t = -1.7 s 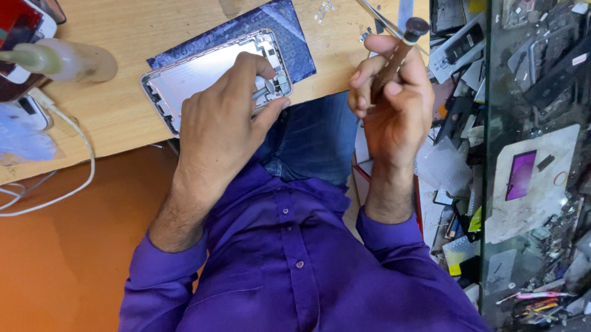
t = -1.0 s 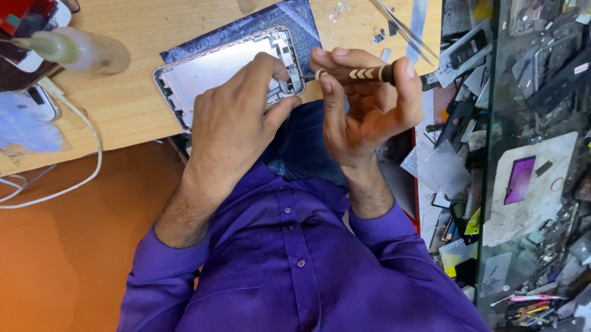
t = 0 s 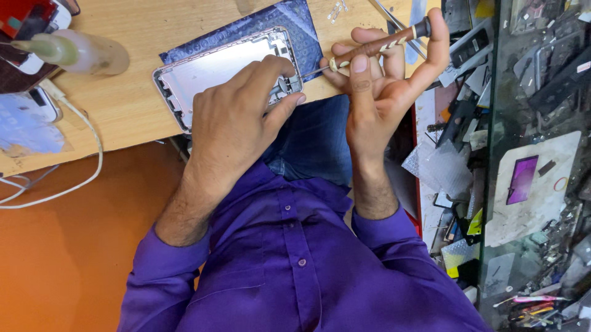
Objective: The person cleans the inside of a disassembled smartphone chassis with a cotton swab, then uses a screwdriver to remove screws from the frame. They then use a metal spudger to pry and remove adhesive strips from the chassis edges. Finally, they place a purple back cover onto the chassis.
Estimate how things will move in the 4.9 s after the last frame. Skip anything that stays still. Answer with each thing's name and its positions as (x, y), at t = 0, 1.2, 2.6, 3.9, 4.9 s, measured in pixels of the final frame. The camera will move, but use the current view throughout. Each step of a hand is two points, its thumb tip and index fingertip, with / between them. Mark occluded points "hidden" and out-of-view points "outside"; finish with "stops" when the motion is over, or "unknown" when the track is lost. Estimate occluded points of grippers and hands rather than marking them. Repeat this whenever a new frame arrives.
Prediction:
brown screwdriver with black cap: (371, 49) (351, 107) hidden (308, 177) hidden
screwdriver with silver cap: hidden (249, 165) (194, 199) (256, 168) hidden
dark phone component with flex cable: (280, 89) (308, 133) outside outside outside
left hand: (302, 99)/(286, 70) (298, 148)/(307, 145) (224, 174)/(208, 162) (278, 175)/(270, 170) (246, 116)/(193, 55)
right hand: (360, 57)/(435, 28) (340, 134)/(318, 109) outside (281, 189)/(286, 152) unknown

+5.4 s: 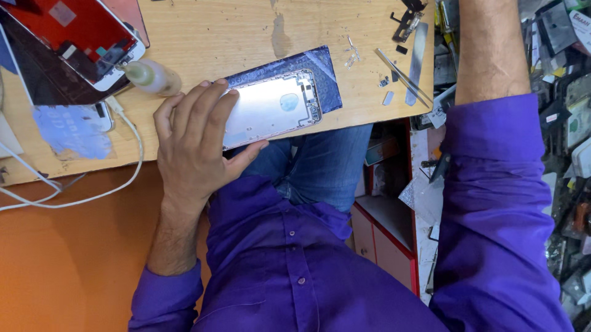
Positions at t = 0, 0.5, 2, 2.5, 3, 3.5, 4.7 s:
rose-gold phone chassis: (264, 110) (267, 111) (299, 128) (285, 120) (281, 116) stops
brown screwdriver with black cap: hidden hidden (364, 119) (294, 73) hidden hidden hidden
flat metal spudger: (416, 65) (416, 65) (416, 65) (416, 65) (416, 65) (416, 65) (479, 68)
left hand: (265, 141)/(232, 96) (266, 142)/(233, 98) (317, 198)/(272, 164) (248, 146)/(227, 121) (260, 147)/(217, 96) stops

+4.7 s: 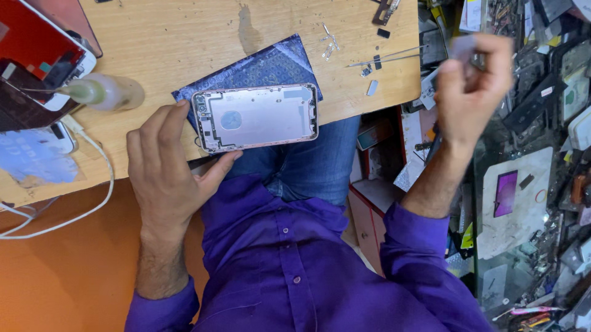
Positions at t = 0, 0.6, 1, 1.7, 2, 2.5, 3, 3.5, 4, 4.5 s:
flat metal spudger: (464, 51) (428, 54) (432, 80) (406, 145) (357, 162) (365, 169) (427, 118) (399, 85) (399, 84) (452, 84)
metal tweezers: (388, 58) (393, 44) (410, 55) (395, 69) stops
tiny metal bracket with holes: (366, 70) (366, 70) (366, 70) (366, 70) (366, 70) (366, 70) (366, 70) (366, 71) (365, 73) (404, 76)
left hand: (237, 151)/(180, 104) (236, 149)/(180, 105) (236, 148)/(181, 108) (242, 154)/(178, 97) (240, 153)/(185, 91) (244, 156)/(188, 96) stops
right hand: (449, 60)/(465, 46) (408, 58)/(419, 51) (413, 75)/(426, 74) (414, 144)/(405, 140) (349, 148)/(350, 145) (359, 161)/(364, 156) (411, 116)/(412, 111) (368, 75)/(380, 66) (370, 75)/(377, 67) (412, 77)/(418, 74)

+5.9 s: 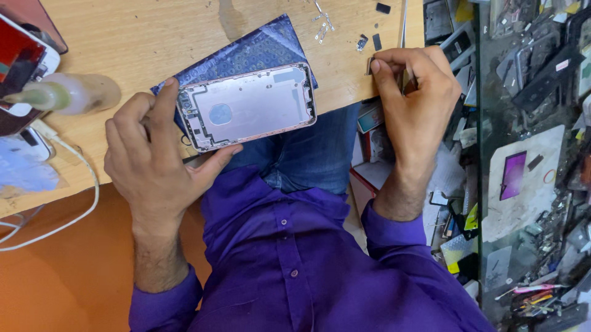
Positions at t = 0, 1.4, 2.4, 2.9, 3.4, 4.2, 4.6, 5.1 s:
flat metal spudger: (408, 79) (256, 130) (256, 131) (256, 130) (253, 126) (244, 120) (230, 117) (225, 114)
small silver cover plate: (370, 65) (342, 68) stops
left hand: (237, 146)/(171, 86) (236, 156)/(164, 94) (237, 153)/(166, 99) stops
right hand: (379, 65)/(387, 57) (264, 126)/(265, 117) (260, 124)/(263, 118) (258, 122)/(258, 116) (253, 117)/(255, 113) (246, 105)/(249, 99) (243, 101)/(237, 98) (231, 96)/(227, 94)

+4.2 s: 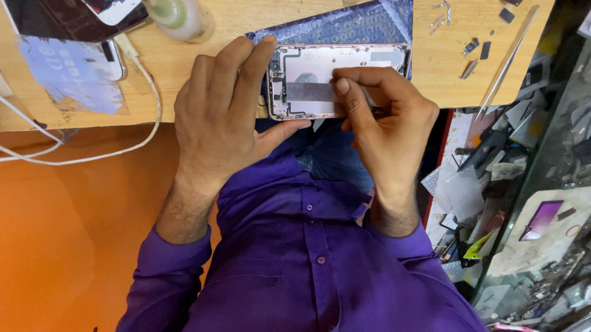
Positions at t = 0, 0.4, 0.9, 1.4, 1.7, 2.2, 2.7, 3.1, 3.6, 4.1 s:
flat metal spudger: (331, 93) (320, 86) (320, 81) (319, 82) (319, 81) (321, 78) (321, 80) (321, 80) (326, 81) (328, 83)
left hand: (300, 125)/(265, 40) (303, 128)/(268, 43) (304, 127)/(268, 42) (304, 129)/(267, 42) (304, 129)/(267, 42) (304, 126)/(264, 46) (302, 128)/(266, 47) (299, 130)/(266, 49) (292, 134)/(268, 51) (302, 132)/(268, 52)
right hand: (341, 79)/(344, 72) (341, 73)/(338, 68) (334, 64)/(332, 60) (333, 62)/(331, 58) (334, 59)/(333, 55) (340, 56)/(336, 52) (341, 60)/(335, 53) (342, 61)/(339, 58) (346, 64)/(346, 63) (350, 74)/(356, 65)

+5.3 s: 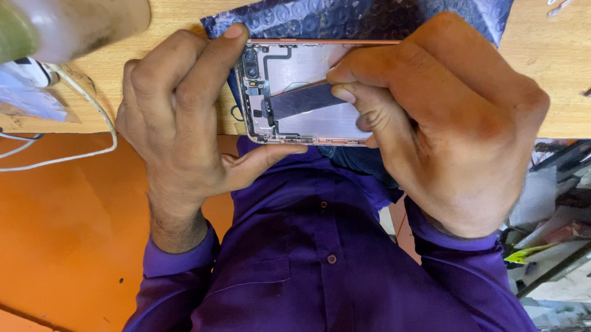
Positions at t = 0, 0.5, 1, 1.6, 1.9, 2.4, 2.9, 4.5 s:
left hand: (299, 145)/(228, 37) (300, 145)/(228, 36) (301, 144)/(227, 35) (303, 144)/(228, 31) (301, 143)/(231, 32) (296, 144)/(230, 32) (295, 143)/(229, 38) (281, 132)/(185, 32)
right hand: (353, 91)/(356, 74) (357, 96)/(356, 74) (358, 94)/(358, 77) (367, 98)/(360, 78) (368, 97)/(362, 78) (365, 94)/(362, 77) (360, 89)/(361, 78) unknown

